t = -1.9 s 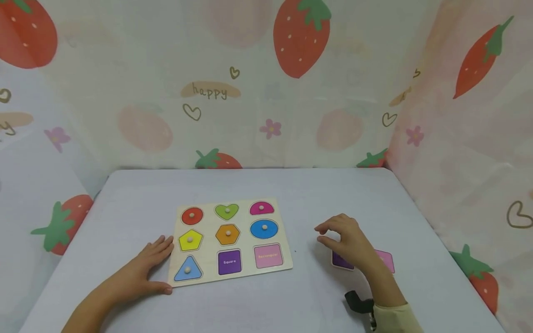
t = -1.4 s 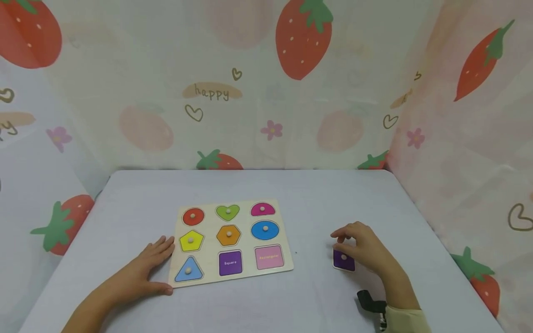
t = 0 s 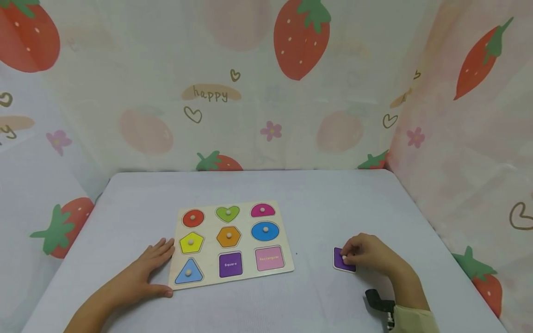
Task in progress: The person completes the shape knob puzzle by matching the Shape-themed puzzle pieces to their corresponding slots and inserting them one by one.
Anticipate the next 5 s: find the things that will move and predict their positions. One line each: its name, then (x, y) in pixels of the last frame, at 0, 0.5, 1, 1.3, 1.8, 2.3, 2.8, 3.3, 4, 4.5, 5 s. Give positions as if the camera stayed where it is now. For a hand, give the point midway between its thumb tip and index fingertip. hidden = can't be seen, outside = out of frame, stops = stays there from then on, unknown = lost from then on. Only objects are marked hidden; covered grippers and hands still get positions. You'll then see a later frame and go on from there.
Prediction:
purple square knob puzzle piece: (344, 259) (340, 253) (327, 239) (315, 234) (292, 226) (262, 230) (237, 245) (229, 259) stops
right hand: (334, 252) (331, 246) (319, 234) (308, 230) (285, 222) (256, 226) (235, 240) (227, 252) (227, 256) stops

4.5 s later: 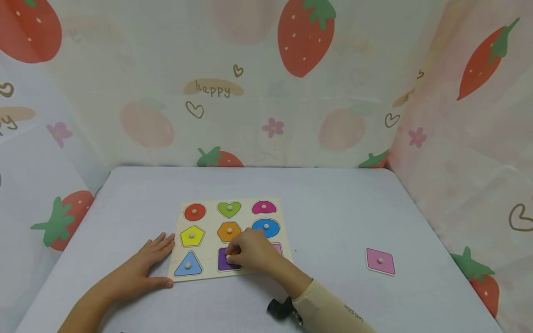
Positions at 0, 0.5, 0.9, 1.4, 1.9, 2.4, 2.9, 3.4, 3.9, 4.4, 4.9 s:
right hand: (226, 252) (228, 253) (233, 249) (267, 241) (299, 232) (329, 227) (353, 233) (363, 246) (365, 253) (366, 254) (365, 249)

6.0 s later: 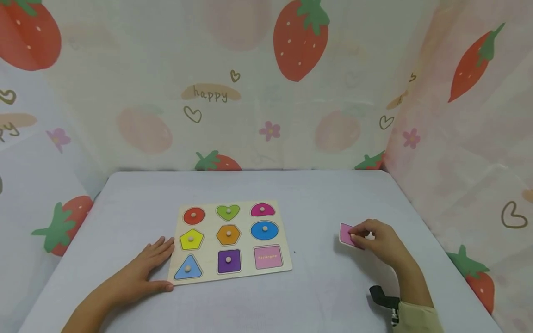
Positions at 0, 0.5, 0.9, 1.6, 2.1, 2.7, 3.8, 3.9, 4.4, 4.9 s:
pink rectangle knob puzzle piece: (351, 236) (335, 225) (316, 219) (290, 229) (276, 235) (269, 246) (266, 256) stops
right hand: (340, 231) (327, 221) (308, 216) (284, 225) (272, 231) (264, 240) (261, 250) stops

